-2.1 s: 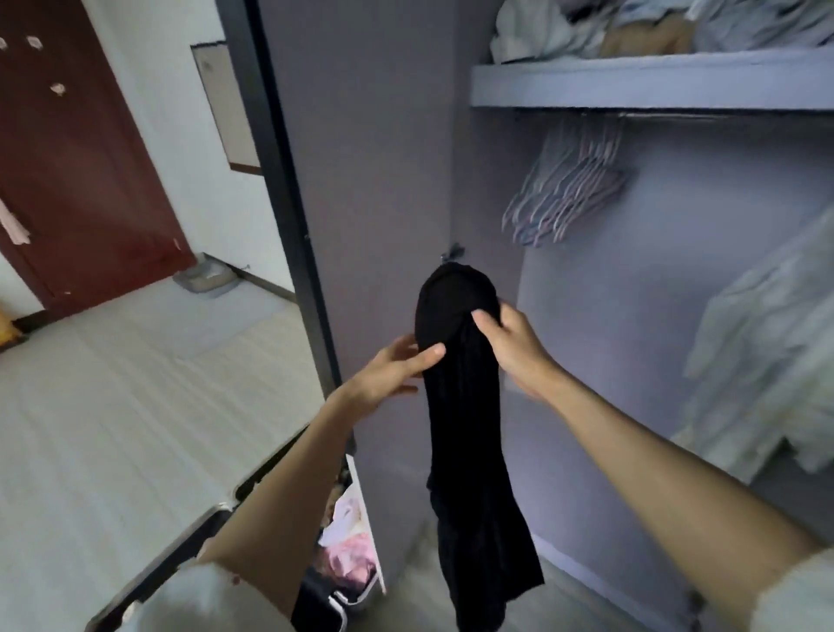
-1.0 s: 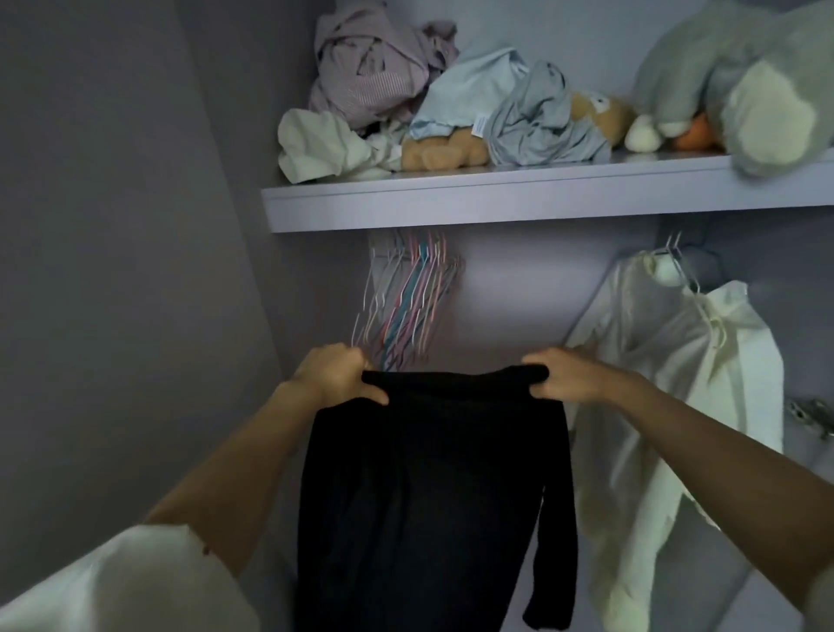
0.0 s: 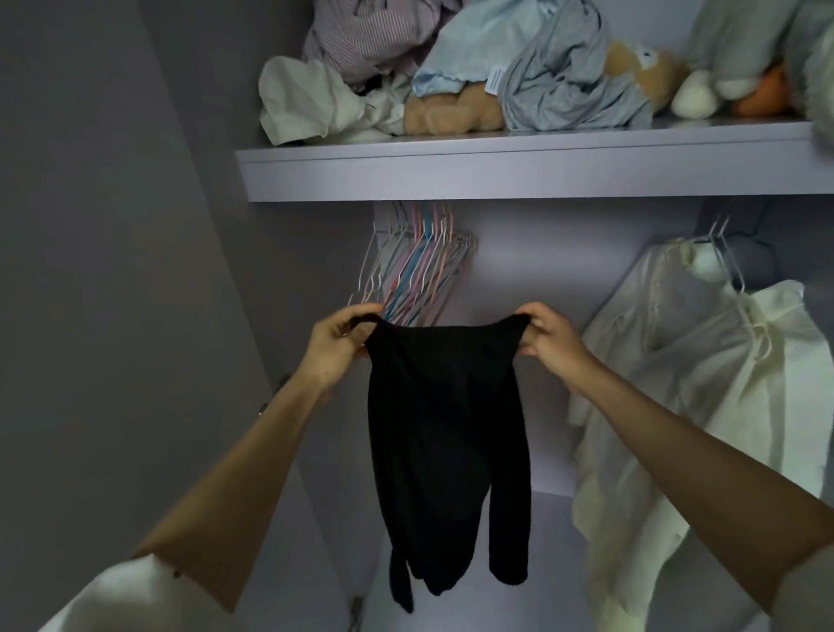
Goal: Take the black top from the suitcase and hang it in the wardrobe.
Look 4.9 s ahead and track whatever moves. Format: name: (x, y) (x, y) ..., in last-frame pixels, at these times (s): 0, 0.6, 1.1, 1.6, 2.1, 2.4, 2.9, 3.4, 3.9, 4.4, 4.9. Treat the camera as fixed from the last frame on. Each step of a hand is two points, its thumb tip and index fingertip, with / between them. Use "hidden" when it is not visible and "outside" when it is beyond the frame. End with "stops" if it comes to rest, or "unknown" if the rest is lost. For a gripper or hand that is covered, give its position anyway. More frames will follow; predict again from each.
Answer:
black long-sleeved top: (443, 437) (401, 492) (363, 467) (394, 455) (444, 531) (451, 533) (446, 532) (434, 502) (469, 527) (498, 525) (467, 527)
pink wire hanger: hidden (440, 288) (440, 273) (508, 300) (539, 378) (516, 427) (504, 371) (481, 439) (509, 424) (520, 420) (489, 399)
left hand: (371, 326)/(381, 302) (383, 375)/(378, 372) (363, 378)/(358, 376) (386, 392)/(379, 380) (426, 392)/(427, 395) (432, 384)/(424, 393) (421, 379)/(422, 384) (350, 343)/(346, 349) (393, 409)/(388, 391) (437, 419)/(440, 406) (392, 390)/(403, 394)
right hand: (519, 329)/(507, 320) (453, 340)/(440, 327) (435, 313)/(427, 312) (473, 361)/(475, 333) (550, 426)/(556, 447) (536, 412)/(521, 419) (531, 387)/(530, 405) (517, 432)/(524, 445) (519, 384)/(542, 413) (522, 387)/(534, 406) (588, 428)/(586, 435)

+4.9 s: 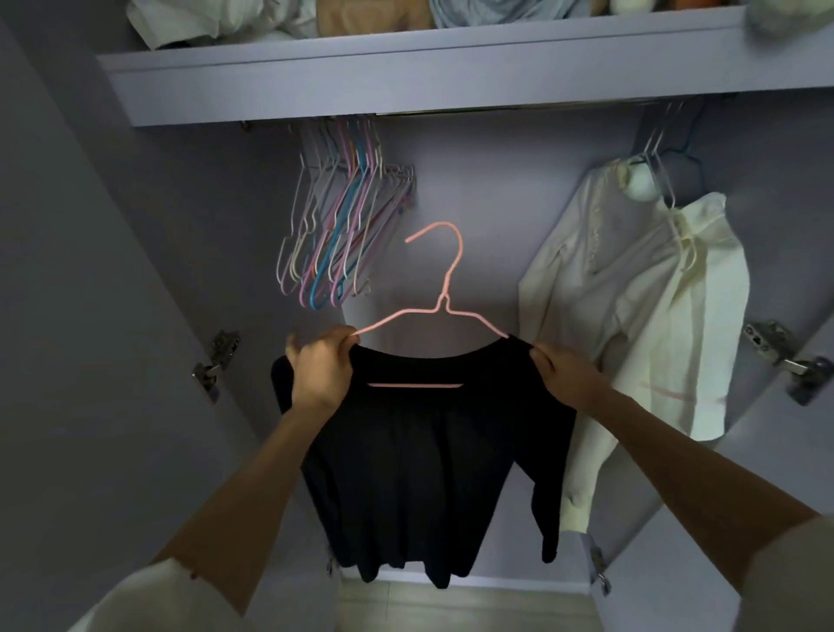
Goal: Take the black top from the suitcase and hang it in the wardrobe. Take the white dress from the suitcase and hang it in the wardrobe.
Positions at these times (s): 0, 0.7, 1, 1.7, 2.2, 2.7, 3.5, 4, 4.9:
black long-sleeved top: (424, 456) (437, 436) (451, 446) (556, 379) (580, 325) (592, 333) stops
pink wire hanger: (437, 332) (438, 324) (457, 342) (556, 238) (615, 181) (629, 197) (620, 212) stops
left hand: (337, 334)/(349, 338) (344, 341)/(354, 343) (371, 349)/(374, 355) (481, 254)/(476, 216) (524, 152)/(546, 59) (523, 157)/(546, 59) (434, 479)/(416, 425) outside outside
right hand: (534, 351)/(532, 358) (570, 366)/(565, 327) (577, 381)/(575, 387) (626, 270)/(625, 286) (661, 215)/(662, 222) (654, 243)/(653, 249) (520, 485)/(503, 453) outside outside

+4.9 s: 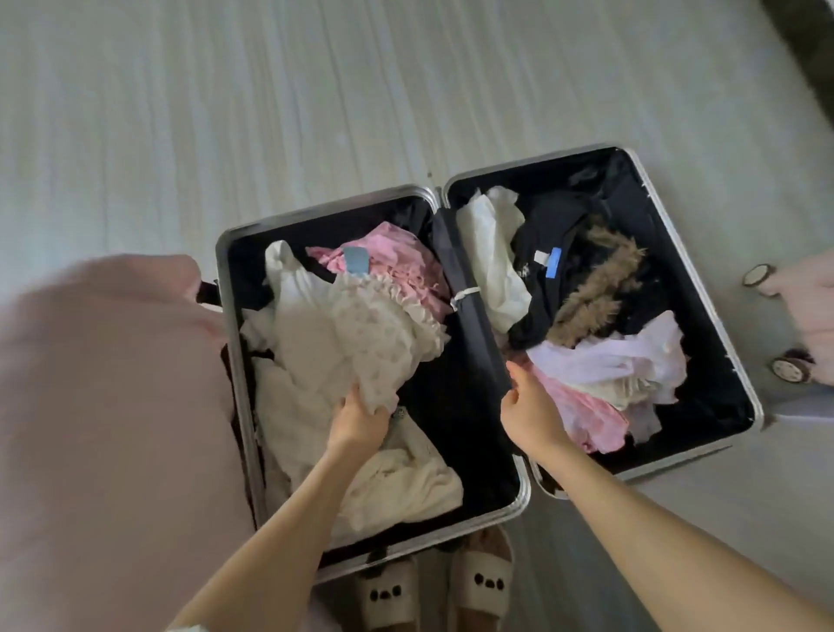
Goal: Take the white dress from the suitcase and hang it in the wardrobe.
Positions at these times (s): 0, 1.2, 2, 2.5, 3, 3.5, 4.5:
right hand: (511, 391)/(509, 357) (309, 513)/(388, 229) unknown

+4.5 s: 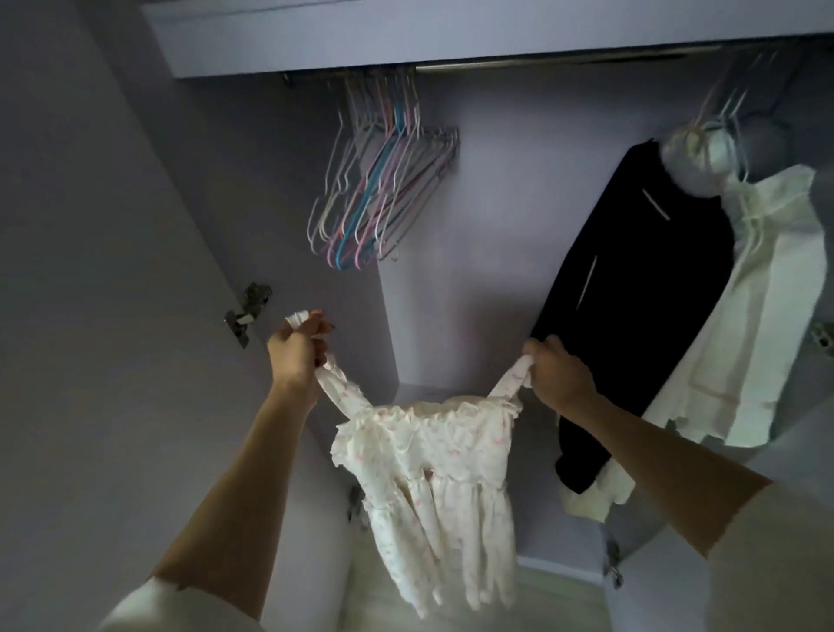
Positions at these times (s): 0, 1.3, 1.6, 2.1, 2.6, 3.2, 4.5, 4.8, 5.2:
white floral strap dress: (437, 482) (327, 391) (301, 396) (346, 423) (392, 459) (378, 475) (343, 463) (350, 468) (342, 443)
white wire hanger: hidden (395, 175) (410, 176) (471, 268) (508, 335) (489, 362) (433, 351) (433, 335) (429, 313)
left hand: (317, 320)/(325, 314) (320, 253)/(319, 262) (309, 255)/(311, 260) (340, 288)/(346, 290) (392, 312)/(391, 317) (366, 316)/(360, 318) (324, 308)/(315, 291) (305, 346)/(331, 331) (315, 316)/(321, 314)
right hand: (538, 364)/(528, 353) (392, 219)/(382, 217) (398, 200)/(390, 203) (453, 304)/(453, 285) (515, 301)/(514, 317) (514, 319)/(502, 343) (468, 307)/(448, 331) (477, 285)/(452, 309) (479, 264)/(450, 285)

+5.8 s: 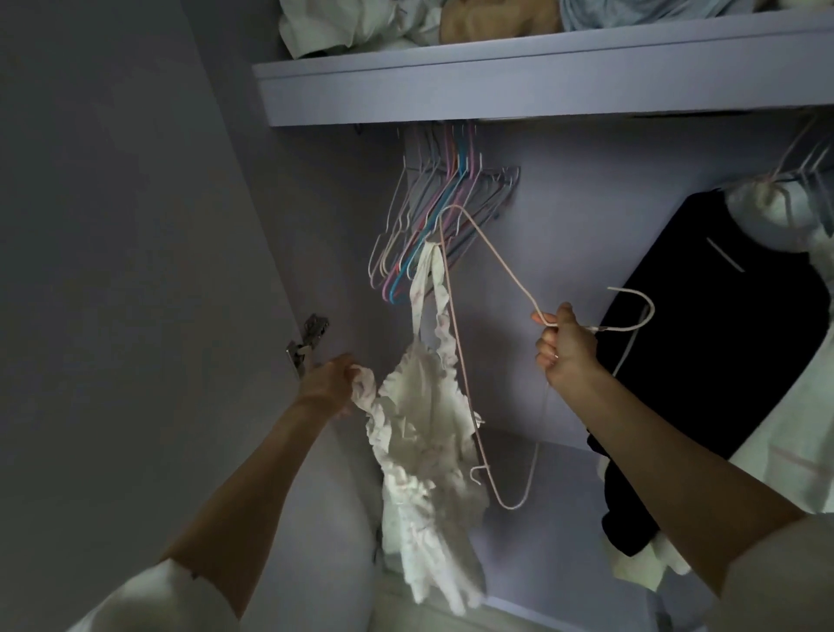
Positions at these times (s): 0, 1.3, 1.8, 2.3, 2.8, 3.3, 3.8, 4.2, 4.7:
white floral strap dress: (427, 469) (439, 524) (445, 511) (491, 510) (578, 560) (561, 574) (517, 528) (552, 457) (613, 385)
white wire hanger: (502, 345) (487, 359) (523, 358) (594, 364) (623, 377) (567, 346) (588, 312) (641, 242) (718, 235)
left hand: (349, 365)/(357, 376) (416, 374)/(422, 387) (430, 439)/(447, 447) (467, 376)/(477, 366) (553, 335)/(543, 343) (485, 324)/(487, 338) (514, 309)/(515, 274) (563, 221)/(573, 178) (608, 161)/(629, 62)
right hand: (563, 303)/(531, 316) (535, 335)/(516, 333) (563, 314)/(544, 321) (609, 296)/(593, 322) (637, 304)/(630, 331) (698, 359)/(701, 371) (691, 349)/(677, 364) (710, 277)/(686, 283) (755, 243)/(746, 241)

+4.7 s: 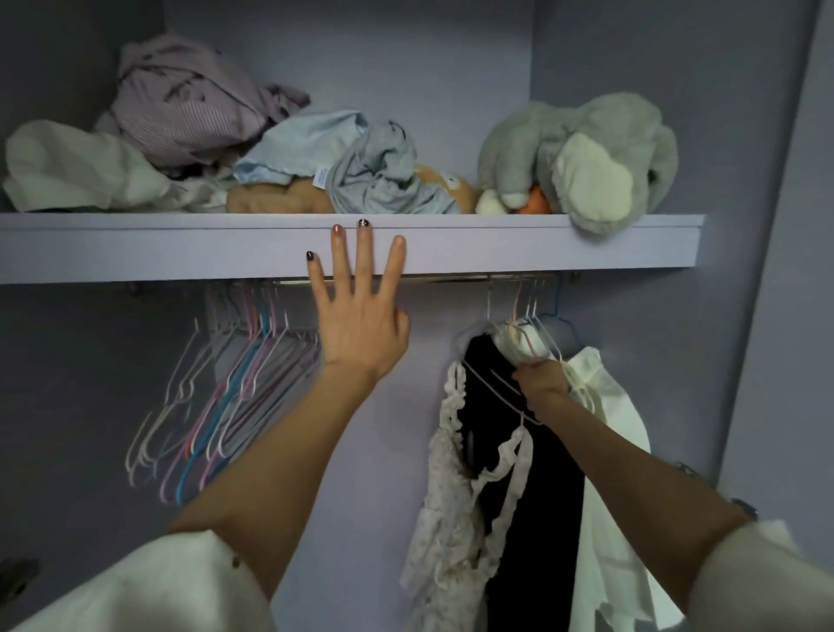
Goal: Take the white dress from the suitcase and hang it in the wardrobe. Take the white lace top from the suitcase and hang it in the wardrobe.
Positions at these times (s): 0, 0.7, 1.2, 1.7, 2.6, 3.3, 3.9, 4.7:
white floral strap dress: (456, 534) (470, 589) (475, 621) stops
white wire hanger: (493, 365) (507, 374) (515, 397) stops
left hand: (394, 311)/(388, 238) (382, 342)/(388, 269) outside/(266, 597) unknown
right hand: (519, 368)/(514, 367) (523, 411)/(530, 392) outside unknown

